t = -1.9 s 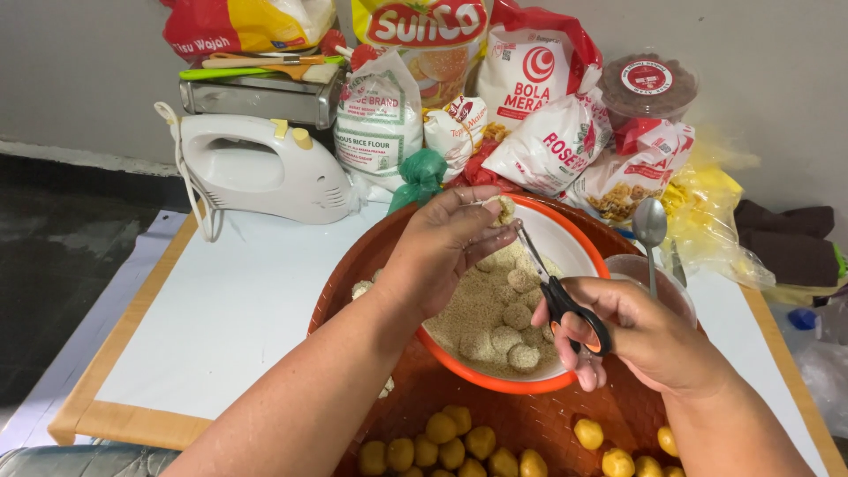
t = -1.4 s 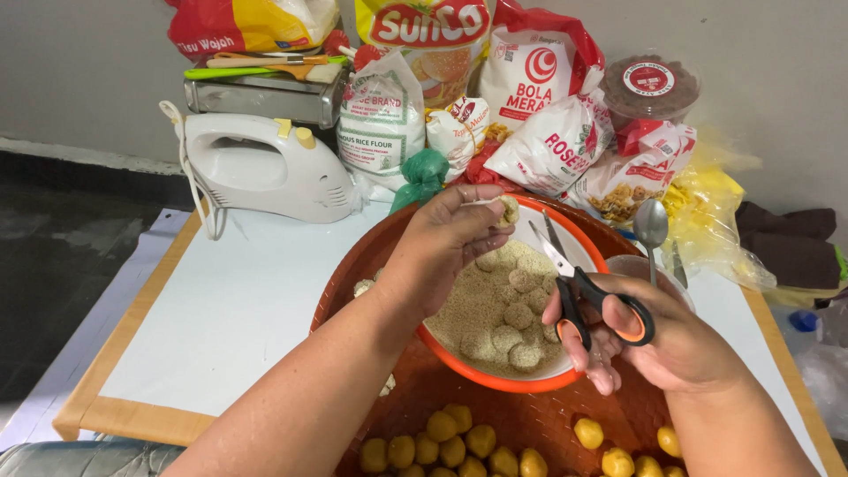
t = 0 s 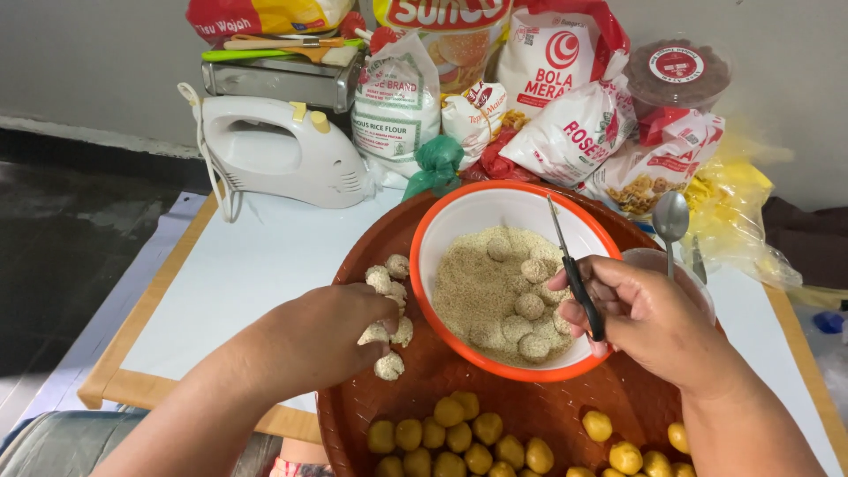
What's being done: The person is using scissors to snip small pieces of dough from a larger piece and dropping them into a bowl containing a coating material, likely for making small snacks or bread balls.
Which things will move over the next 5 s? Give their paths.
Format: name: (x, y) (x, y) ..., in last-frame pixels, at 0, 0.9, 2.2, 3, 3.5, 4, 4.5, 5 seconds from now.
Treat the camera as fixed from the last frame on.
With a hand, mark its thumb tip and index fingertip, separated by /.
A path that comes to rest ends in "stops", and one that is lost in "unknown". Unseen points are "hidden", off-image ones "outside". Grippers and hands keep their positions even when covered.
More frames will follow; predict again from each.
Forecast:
black and orange scissors: (571, 269) (594, 246) (570, 254) (608, 184) (567, 212) (581, 214) (578, 222) (573, 257)
sesame-coated dough ball: (498, 248) hidden hidden (519, 231) (510, 226) (521, 222) (509, 213) (506, 196)
left hand: (375, 346)/(389, 336) (510, 241)/(502, 244) (508, 268)/(510, 265) (539, 235)/(527, 223) (535, 219)/(538, 223) (519, 202)/(543, 204) (524, 209)/(534, 197) (506, 191)/(525, 178)
right hand: (572, 306)/(554, 290) (598, 292)/(581, 271) (568, 299)/(551, 274) (589, 214)/(569, 203) (544, 243)/(541, 230) (561, 243)/(552, 234) (567, 254)/(555, 246) (598, 286)/(555, 295)

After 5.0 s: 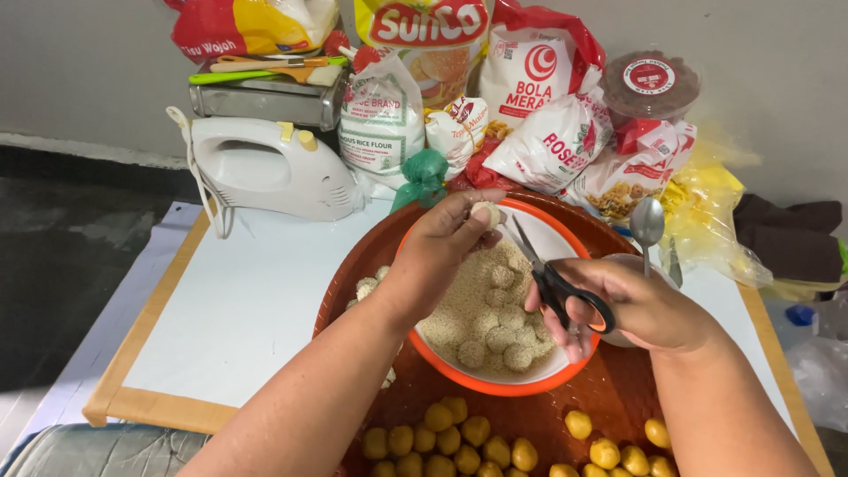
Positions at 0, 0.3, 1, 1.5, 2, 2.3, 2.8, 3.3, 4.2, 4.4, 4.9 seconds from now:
sesame-coated dough ball: (485, 215) (490, 212) (501, 220) (497, 218) (495, 215) (489, 209) (491, 210) (499, 214) (499, 219) (499, 216) (483, 205)
left hand: (484, 211)/(503, 196) (481, 205)/(501, 199) (497, 221)/(515, 203) (494, 218)/(512, 202) (487, 213)/(505, 199) (479, 206)/(498, 187) (481, 212)/(497, 190) (489, 217)/(504, 195) (489, 218)/(501, 208) (487, 216)/(499, 204) (469, 203)/(476, 189)
right hand: (566, 304)/(531, 309) (576, 314)/(532, 322) (570, 311)/(520, 320) (566, 305)/(536, 321) (558, 321)/(536, 319) (570, 317)/(542, 325) (584, 311)/(540, 320) (577, 307)/(534, 318) (567, 311)/(535, 321) (555, 316)/(538, 320) (565, 311)/(536, 317)

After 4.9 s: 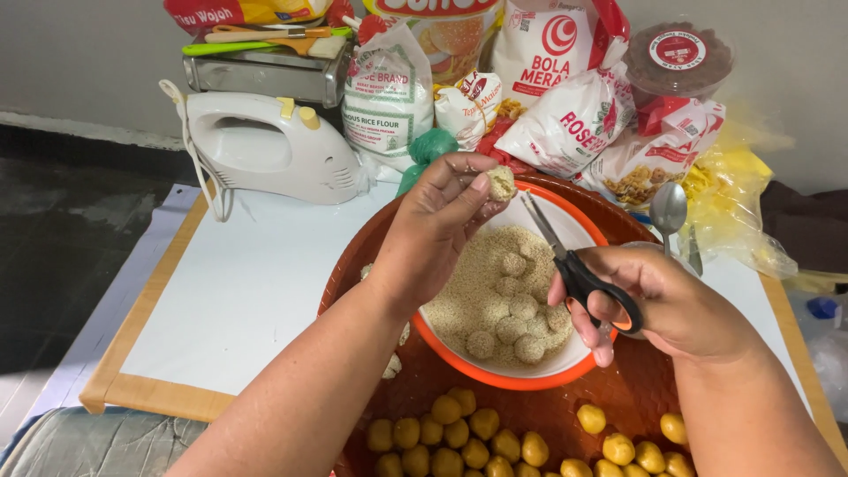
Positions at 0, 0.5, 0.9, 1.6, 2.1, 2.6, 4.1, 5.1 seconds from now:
black and orange scissors: (567, 261) (571, 257) (569, 257) (564, 260) (565, 258) (561, 261) (577, 226) (572, 225)
sesame-coated dough ball: (500, 184) (503, 180) (504, 187) (515, 194) (518, 198) (516, 194) (518, 217) (383, 284)
left hand: (484, 183)/(492, 167) (484, 185)/(497, 162) (488, 189)/(490, 174) (501, 198)/(519, 172) (506, 203)/(524, 175) (503, 199)/(520, 172) (523, 239)/(521, 205) (396, 307)/(390, 277)
right hand: (591, 301)/(554, 306) (606, 294)/(556, 303) (612, 293)/(555, 305) (605, 296)/(550, 308) (600, 294)/(552, 305) (569, 304)/(556, 307) (570, 264)/(565, 259) (567, 272)/(552, 253)

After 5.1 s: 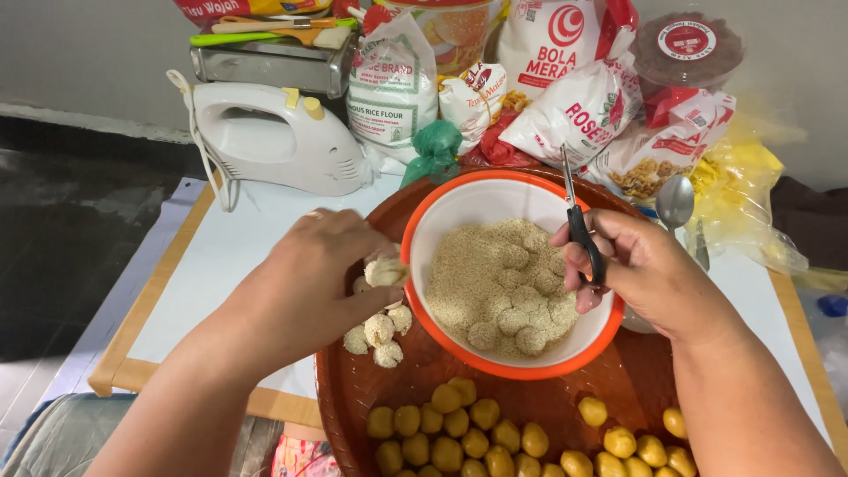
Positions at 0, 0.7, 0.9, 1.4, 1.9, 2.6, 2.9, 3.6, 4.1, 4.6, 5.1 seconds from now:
sesame-coated dough ball: (384, 273) (367, 301) (362, 299) (349, 293) stops
left hand: (397, 295)/(391, 265) (362, 310)/(364, 288) (409, 283)/(413, 260) (503, 317)/(551, 292) (480, 321)/(504, 287) (466, 307)/(485, 275) (488, 272)/(494, 257) (465, 321)/(469, 300) (466, 292)/(482, 267) (472, 268)/(481, 264) (463, 259)/(475, 267)
right hand: (570, 262)/(555, 244) (570, 260)/(553, 247) (570, 255)/(555, 245) (579, 257)/(563, 241) (585, 262)/(559, 244) (572, 260)/(555, 247) (557, 259)/(555, 251) (555, 264)/(554, 251) stops

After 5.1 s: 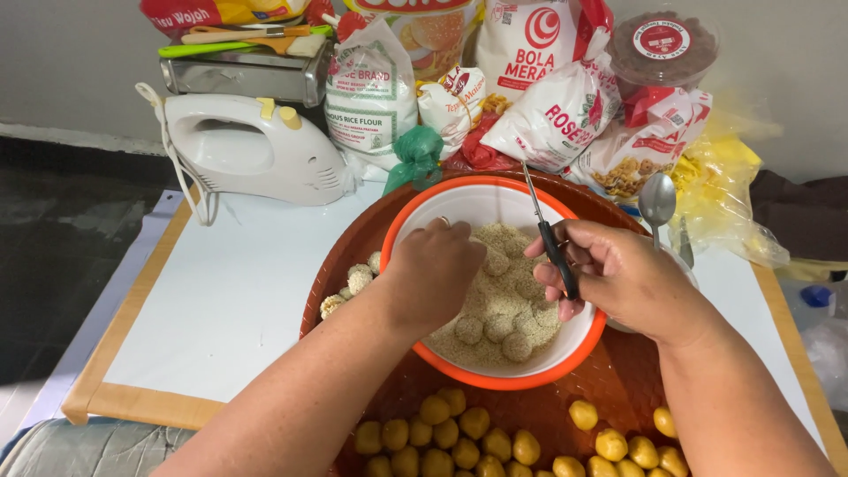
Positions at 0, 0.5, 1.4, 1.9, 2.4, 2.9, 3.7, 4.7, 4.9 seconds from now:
sesame-coated dough ball: hidden hidden hidden hidden (508, 228) (498, 223) (501, 233) (491, 230) (501, 226)
left hand: (447, 266)/(459, 274) (468, 252)/(461, 263) (454, 268)/(476, 263) (480, 241)/(493, 235) (505, 213)/(530, 207) (500, 201)/(526, 210) (509, 217)/(525, 224) (502, 218)/(519, 218) (505, 228)/(521, 212)
right hand: (533, 274)/(530, 258) (530, 276)/(529, 260) (531, 274)/(530, 258) (534, 274)/(532, 257) (540, 269)/(535, 253) (547, 261)/(540, 247) (559, 269)/(546, 250) (568, 273)/(551, 252) (568, 270)/(543, 249)

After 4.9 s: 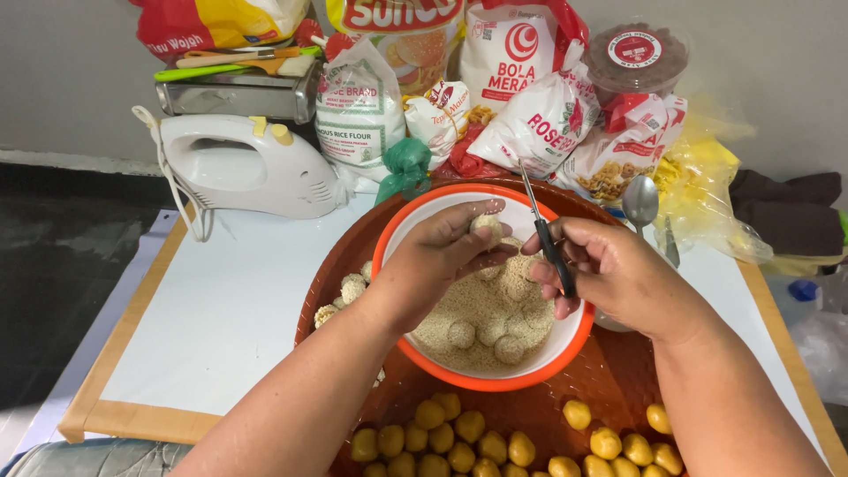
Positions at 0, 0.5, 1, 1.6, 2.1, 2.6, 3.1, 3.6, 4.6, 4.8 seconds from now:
black and orange scissors: (542, 228) (540, 228) (533, 230) (540, 228) (540, 229) (544, 229) (541, 230) (539, 237) (526, 270) (525, 270)
sesame-coated dough ball: (485, 231) (489, 233) (482, 224) (475, 222) (474, 229) (474, 229) (465, 225) (465, 218) (479, 210) (480, 214)
left hand: (489, 232)/(504, 216) (497, 234)/(510, 218) (491, 227)/(495, 197) (480, 216)/(491, 225) (487, 227)/(496, 218) (489, 227)/(499, 220) (474, 215)/(495, 216) (458, 206)/(486, 194) (472, 216)/(489, 186) (475, 219)/(492, 189)
right hand: (552, 271)/(528, 252) (549, 271)/(533, 253) (546, 276)/(525, 255) (550, 275)/(529, 253) (549, 274)/(530, 253) (551, 272)/(534, 250) (541, 274)/(533, 257) (542, 279)/(524, 264) (566, 313)/(514, 315) (563, 314)/(513, 314)

